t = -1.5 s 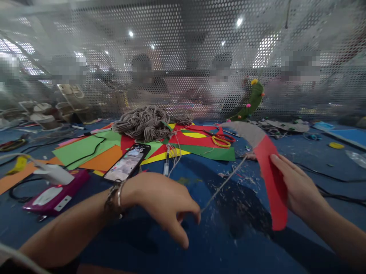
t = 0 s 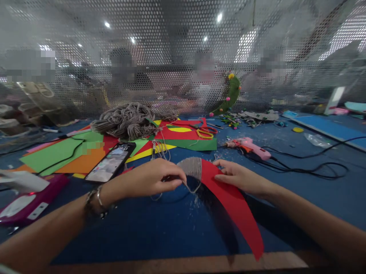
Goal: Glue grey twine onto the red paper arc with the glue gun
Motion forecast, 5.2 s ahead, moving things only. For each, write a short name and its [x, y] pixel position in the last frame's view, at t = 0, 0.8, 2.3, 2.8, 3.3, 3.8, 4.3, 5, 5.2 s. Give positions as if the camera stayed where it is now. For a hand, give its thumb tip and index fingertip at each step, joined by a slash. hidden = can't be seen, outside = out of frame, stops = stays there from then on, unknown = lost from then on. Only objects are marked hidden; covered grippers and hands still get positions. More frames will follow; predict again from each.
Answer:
pink glue gun: [248, 146] [247, 145] [215, 154] [214, 153] [215, 153] [216, 153] [217, 150] [220, 147] [220, 147]
left hand: [179, 182]/[184, 188] [181, 175]/[191, 173] stops
right hand: [209, 178]/[211, 172] [251, 153]/[256, 155] [222, 164]/[220, 154] [221, 163]/[220, 153] [223, 163]/[221, 152] [223, 161]/[222, 152] [224, 160]/[225, 149] [225, 155]/[227, 148] [226, 155]/[227, 147]

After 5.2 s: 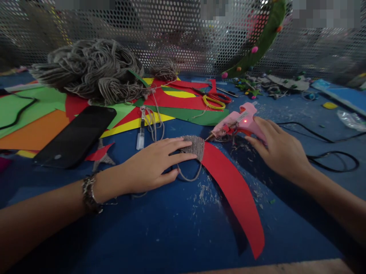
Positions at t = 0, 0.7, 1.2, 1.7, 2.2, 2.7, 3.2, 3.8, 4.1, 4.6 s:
red paper arc partly wrapped in twine: [222, 167] [222, 167] [221, 166] [220, 167] [217, 163] [225, 166] [223, 189] stops
pink glue gun: [241, 123] [240, 124] [243, 120] [275, 118] [279, 122] stops
grey twine strand: [189, 180] [189, 180] [189, 180] [192, 168] [182, 162] [175, 143] [168, 164] [183, 125] [208, 153] [215, 163]
left hand: [178, 168]/[195, 158] [179, 168]/[195, 157] [178, 168]/[195, 158] [180, 163]/[181, 172] [170, 156]/[172, 159] [150, 126]/[158, 125] [154, 132]/[168, 121] [178, 117]/[195, 111] [189, 147]/[200, 135] [190, 194]/[201, 175]
right hand: [247, 134]/[247, 123] [247, 138]/[247, 124] [247, 133]/[249, 121] [274, 124]/[279, 125] [219, 188]/[220, 151] [242, 179]/[235, 168] [240, 184]/[216, 178] [197, 138]/[194, 142] [215, 150]/[211, 150] [223, 162]/[223, 164]

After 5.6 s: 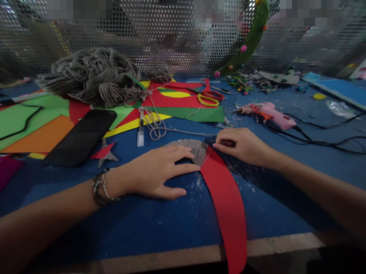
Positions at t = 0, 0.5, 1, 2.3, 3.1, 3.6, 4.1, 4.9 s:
red paper arc partly wrapped in twine: [217, 174] [218, 174] [219, 174] [219, 169] [240, 141] [248, 167] [232, 143] [214, 160]
grey twine strand: [207, 150] [207, 148] [206, 145] [203, 139] [206, 139] [210, 138] stops
left hand: [186, 191]/[197, 170] [186, 189]/[198, 171] [187, 185]/[197, 169] [205, 163]/[199, 144] [208, 130]/[201, 125] [200, 154]/[190, 142] [202, 148]/[219, 111] [187, 166]/[205, 156]
right hand: [212, 144]/[222, 151] [209, 142]/[221, 147] [207, 141]/[217, 146] [207, 140]/[207, 144] [256, 112]/[225, 119] [236, 107]/[230, 116] [228, 146]/[221, 150] [232, 162]/[224, 166]

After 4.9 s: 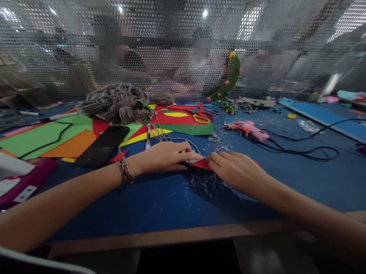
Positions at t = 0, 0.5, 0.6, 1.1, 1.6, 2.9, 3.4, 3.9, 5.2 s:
red paper arc partly wrapped in twine: [205, 164] [206, 174] stops
pink glue gun: [248, 129] [248, 129] [248, 129] [245, 128] [251, 118] [218, 150] [219, 149] [218, 149] [222, 147]
grey twine strand: [190, 142] [184, 172] [185, 172] [182, 174] stops
left hand: [184, 167]/[196, 159] [184, 171]/[176, 172] [183, 172]/[175, 174] [177, 176]/[175, 178] [178, 175]/[173, 179] [176, 175]/[173, 179] [175, 175]/[168, 182] stops
right hand: [216, 162]/[212, 167] [205, 184]/[207, 172] [209, 172]/[208, 165] [244, 129]/[251, 133] [245, 126]/[256, 126] [219, 162]/[221, 152] [221, 161]/[223, 152] [221, 161]/[223, 152] [224, 159]/[225, 152]

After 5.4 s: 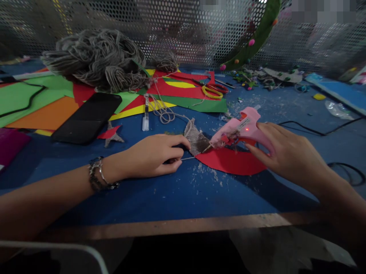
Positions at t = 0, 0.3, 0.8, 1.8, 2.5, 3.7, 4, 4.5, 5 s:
pink glue gun: [244, 129] [247, 128] [252, 127] [258, 126] [281, 117] [285, 120] stops
grey twine strand: [188, 158] [188, 158] [188, 158] [188, 158] [187, 155] [199, 139] [199, 145] [207, 148] [208, 148]
left hand: [180, 159]/[170, 166] [180, 159]/[170, 167] [180, 159]/[170, 167] [180, 159]/[170, 166] [180, 152]/[179, 158] [181, 161]/[191, 156] [181, 171]/[191, 160] [182, 164]/[193, 158] [182, 162]/[192, 157]
right hand: [247, 144]/[246, 135] [250, 143]/[249, 134] [254, 143]/[256, 134] [260, 141]/[263, 132] [275, 114]/[292, 121] [210, 147]/[208, 153] [204, 142]/[207, 150] [217, 141]/[221, 147] [217, 141]/[221, 146]

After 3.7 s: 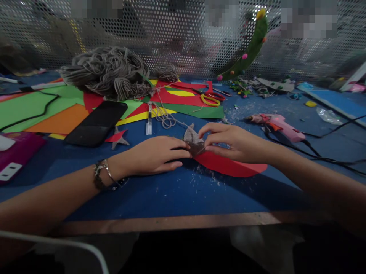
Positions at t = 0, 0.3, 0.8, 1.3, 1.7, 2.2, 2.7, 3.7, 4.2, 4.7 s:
grey twine strand: [197, 142] [197, 147] [204, 148] [206, 149] [206, 149] [207, 149] [209, 148] [208, 148] [210, 143] [212, 141]
left hand: [182, 162]/[190, 158] [181, 171]/[191, 162] [182, 164]/[192, 160] [182, 163]/[192, 159] [182, 162]/[191, 158] [182, 151]/[190, 156] [190, 171]/[200, 152] [181, 168]/[191, 157] [198, 174]/[207, 151] [208, 168]/[206, 152]
right hand: [207, 149]/[205, 155] [202, 145]/[205, 152] [214, 143]/[218, 149] [214, 144]/[218, 149] [216, 146]/[222, 151] [216, 146]/[221, 149] [216, 146]/[221, 149] [215, 146]/[222, 149] [216, 146]/[220, 149] [217, 146]/[218, 150]

